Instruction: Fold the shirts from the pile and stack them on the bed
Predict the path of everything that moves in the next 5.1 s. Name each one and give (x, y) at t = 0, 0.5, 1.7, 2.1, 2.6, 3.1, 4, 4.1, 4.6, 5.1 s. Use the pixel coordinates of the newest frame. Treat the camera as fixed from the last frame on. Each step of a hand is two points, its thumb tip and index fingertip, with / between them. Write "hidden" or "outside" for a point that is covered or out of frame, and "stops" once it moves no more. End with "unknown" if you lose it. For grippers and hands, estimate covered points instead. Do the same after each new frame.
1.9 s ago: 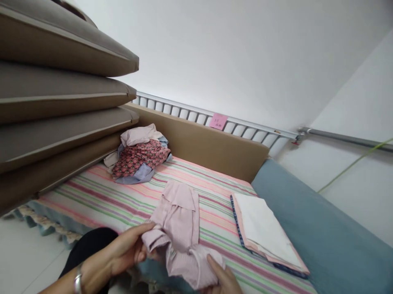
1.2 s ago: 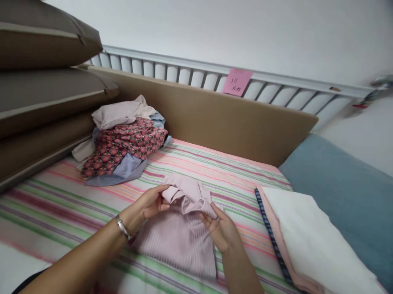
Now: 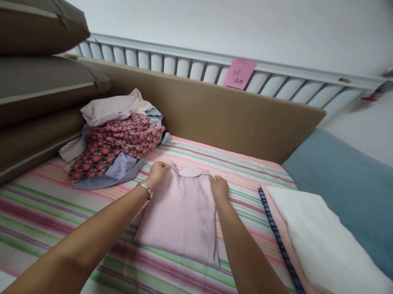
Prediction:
light pink ribbed shirt: (182, 211) (181, 213) (181, 218) (181, 252) outside outside outside outside (189, 288) (189, 284)
left hand: (170, 167)/(167, 170) (159, 185)/(155, 183) unknown
right hand: (209, 176)/(209, 177) (222, 206)/(221, 205) (205, 246)/(207, 260) outside outside outside (209, 218)/(213, 210) (205, 220)/(207, 214) (208, 216)/(208, 217) (201, 225)/(199, 215)

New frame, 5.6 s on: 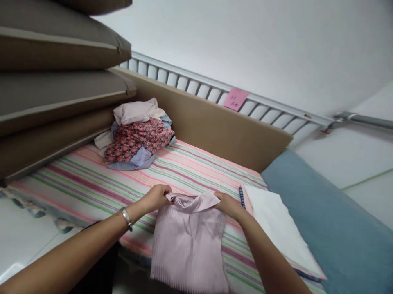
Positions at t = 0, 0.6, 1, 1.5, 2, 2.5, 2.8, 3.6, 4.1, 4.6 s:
light pink ribbed shirt: (189, 241) (200, 182) (182, 210) (182, 206) (192, 208) (193, 213) (189, 211) (182, 203) (183, 207) (180, 209)
left hand: (171, 201)/(170, 201) (169, 189)/(172, 194) (151, 235)/(158, 236) (198, 239)/(199, 237) (196, 206)/(192, 210) (197, 206)/(196, 207) (184, 200)/(182, 194) (205, 226)/(210, 226) (172, 221)/(174, 211) (161, 215)/(159, 217)
right hand: (211, 205)/(210, 205) (240, 202)/(230, 193) (214, 243)/(204, 237) (216, 233)/(216, 225) (215, 227)/(212, 226) (215, 227)/(211, 228) (219, 226)/(215, 227) (202, 240)/(197, 241) (203, 227)/(203, 237) (200, 226)/(198, 225)

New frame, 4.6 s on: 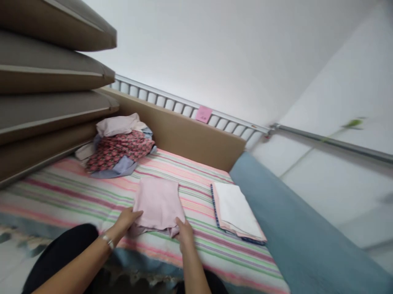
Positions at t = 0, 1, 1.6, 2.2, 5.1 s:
light pink ribbed shirt: (158, 204) (281, 182) (248, 203) (241, 208) (237, 210)
left hand: (141, 211)/(139, 214) (244, 176)/(239, 176) (232, 208)/(228, 205) (220, 213)/(215, 211) (137, 150)/(138, 155)
right hand: (174, 214)/(174, 216) (291, 188)/(289, 186) (260, 222)/(260, 220) (264, 225)/(264, 223) unknown

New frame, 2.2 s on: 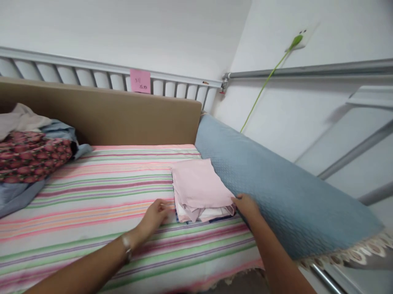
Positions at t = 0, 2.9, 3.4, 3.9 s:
light pink ribbed shirt: (200, 188) (190, 195) stops
pink floral shirt with black trim: (32, 157) (12, 180) (99, 236) (93, 256)
left hand: (172, 208)/(169, 207) outside unknown

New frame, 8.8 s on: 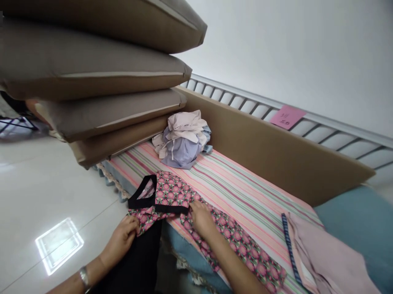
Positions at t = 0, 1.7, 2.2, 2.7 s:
pink floral shirt with black trim: (206, 225) (216, 240) (219, 232) (221, 226)
left hand: (135, 230)/(138, 237) (140, 159)/(138, 157) unknown

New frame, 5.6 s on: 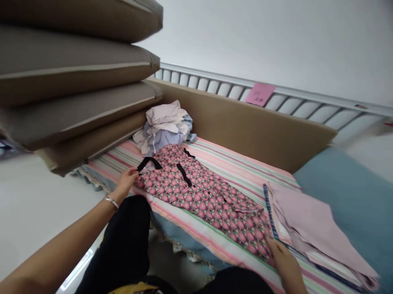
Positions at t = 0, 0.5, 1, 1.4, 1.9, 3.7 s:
left hand: (141, 173)/(139, 169) (141, 179)/(134, 183) (141, 177)/(133, 183) (143, 176)/(140, 172) (166, 198)/(169, 185) (183, 144)/(183, 144)
right hand: (267, 238)/(264, 241) (263, 240)/(261, 245) (267, 243)/(265, 247) (274, 245)/(272, 244) (249, 228)/(249, 221) (252, 178)/(251, 180)

